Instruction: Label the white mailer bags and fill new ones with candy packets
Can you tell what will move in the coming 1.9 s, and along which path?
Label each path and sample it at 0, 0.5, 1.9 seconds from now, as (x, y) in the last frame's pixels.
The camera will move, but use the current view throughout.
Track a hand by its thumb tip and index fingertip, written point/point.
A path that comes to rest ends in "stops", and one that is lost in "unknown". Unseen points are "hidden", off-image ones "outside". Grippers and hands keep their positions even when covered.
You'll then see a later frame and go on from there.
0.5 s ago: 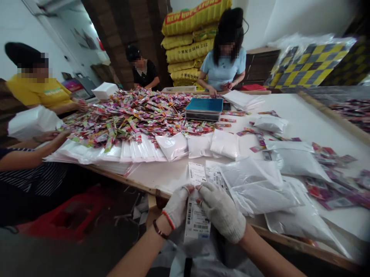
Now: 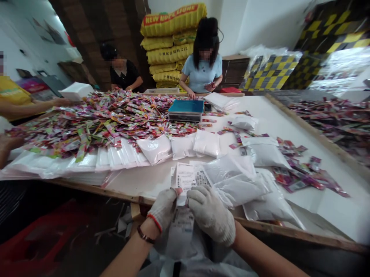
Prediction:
strip of shipping labels: (183, 212) (174, 196) (190, 216)
left hand: (182, 188)/(183, 190) (169, 187)/(168, 183) (186, 189)/(190, 191)
right hand: (189, 204)/(188, 206) (248, 164)/(245, 165) (187, 206)/(189, 208)

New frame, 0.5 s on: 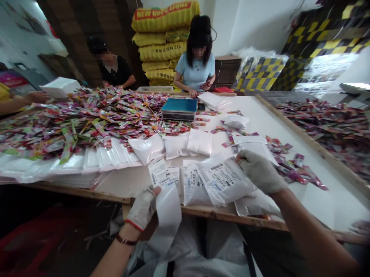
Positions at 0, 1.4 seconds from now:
strip of shipping labels: (166, 196) (182, 216)
left hand: (161, 187)/(161, 183) (179, 189)/(182, 191)
right hand: (239, 161)/(236, 163) (180, 206)/(181, 208)

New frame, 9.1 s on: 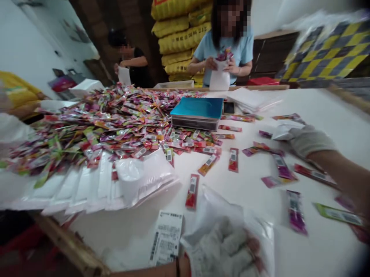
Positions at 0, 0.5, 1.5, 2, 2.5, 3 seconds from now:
strip of shipping labels: (166, 240) (166, 240) (166, 240) (163, 267) (174, 250) outside
white mailer bag: (231, 227) (223, 230) (278, 248) outside stops
white mailer bag: (287, 132) (309, 168) outside stops
white mailer bag: (145, 175) (155, 174) (212, 273) stops
white mailer bag: hidden (202, 157) (211, 157) (214, 173) stops
left hand: (250, 265)/(258, 254) (161, 179)/(158, 164) (221, 174)/(225, 162) outside/(167, 276) outside outside

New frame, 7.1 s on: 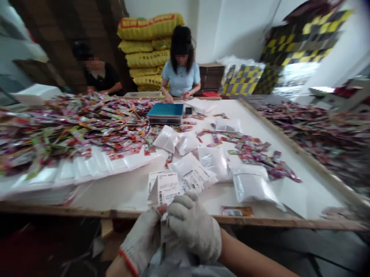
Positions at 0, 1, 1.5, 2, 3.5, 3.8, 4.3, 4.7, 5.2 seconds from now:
strip of shipping labels: (168, 202) hidden hidden (160, 203) (145, 203) (145, 212) (148, 215) (151, 218) (155, 223)
white mailer bag: (215, 162) (215, 162) (215, 162) (213, 167) (208, 157) stops
white mailer bag: (188, 143) (188, 143) (188, 143) (188, 143) (188, 143) (188, 143) (187, 142) (185, 144) (208, 179)
printed shipping label: hidden (254, 173) (245, 171) (251, 175) stops
printed shipping label: hidden hidden hidden hidden (219, 166) (210, 172) (210, 172) hidden hidden
right hand: (167, 221)/(169, 220) (267, 175)/(270, 174) (232, 173)/(237, 161) (208, 193)/(203, 180) (231, 159)/(230, 161) (222, 164)/(231, 157) (183, 149)/(184, 149) (180, 144)/(183, 149) (215, 173)/(216, 158)

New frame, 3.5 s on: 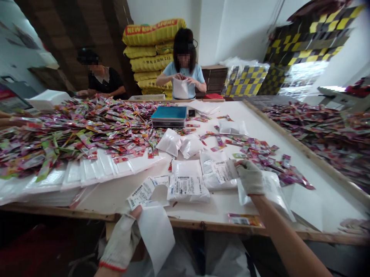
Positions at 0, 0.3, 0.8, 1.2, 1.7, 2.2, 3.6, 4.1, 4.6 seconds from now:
strip of shipping labels: (147, 209) (147, 218) (150, 222) (153, 226) (158, 230) (151, 230) (165, 208) (160, 208) (143, 213)
white mailer bag: (191, 145) (191, 145) (189, 145) (187, 147) (212, 185) (209, 183) stops
printed shipping label: (223, 171) (214, 177) (214, 177) hidden hidden hidden hidden hidden hidden
left hand: (142, 207)/(140, 199) (142, 221)/(142, 202) unknown
right hand: (236, 164)/(235, 165) (226, 169)/(235, 161) (186, 153)/(187, 153) (182, 148)/(186, 153) (219, 179)/(220, 162) (206, 166)/(208, 152) (167, 217)/(167, 219) (171, 224)/(168, 230) (226, 172)/(227, 172)

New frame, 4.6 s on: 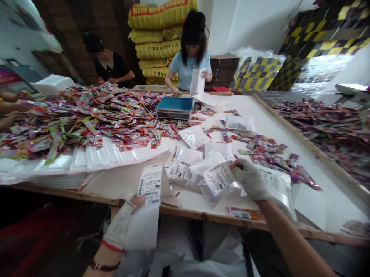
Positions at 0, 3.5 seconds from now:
strip of shipping labels: (147, 200) (156, 193)
white mailer bag: (194, 137) (206, 155)
right hand: (232, 166)/(233, 166) (227, 162)/(219, 163)

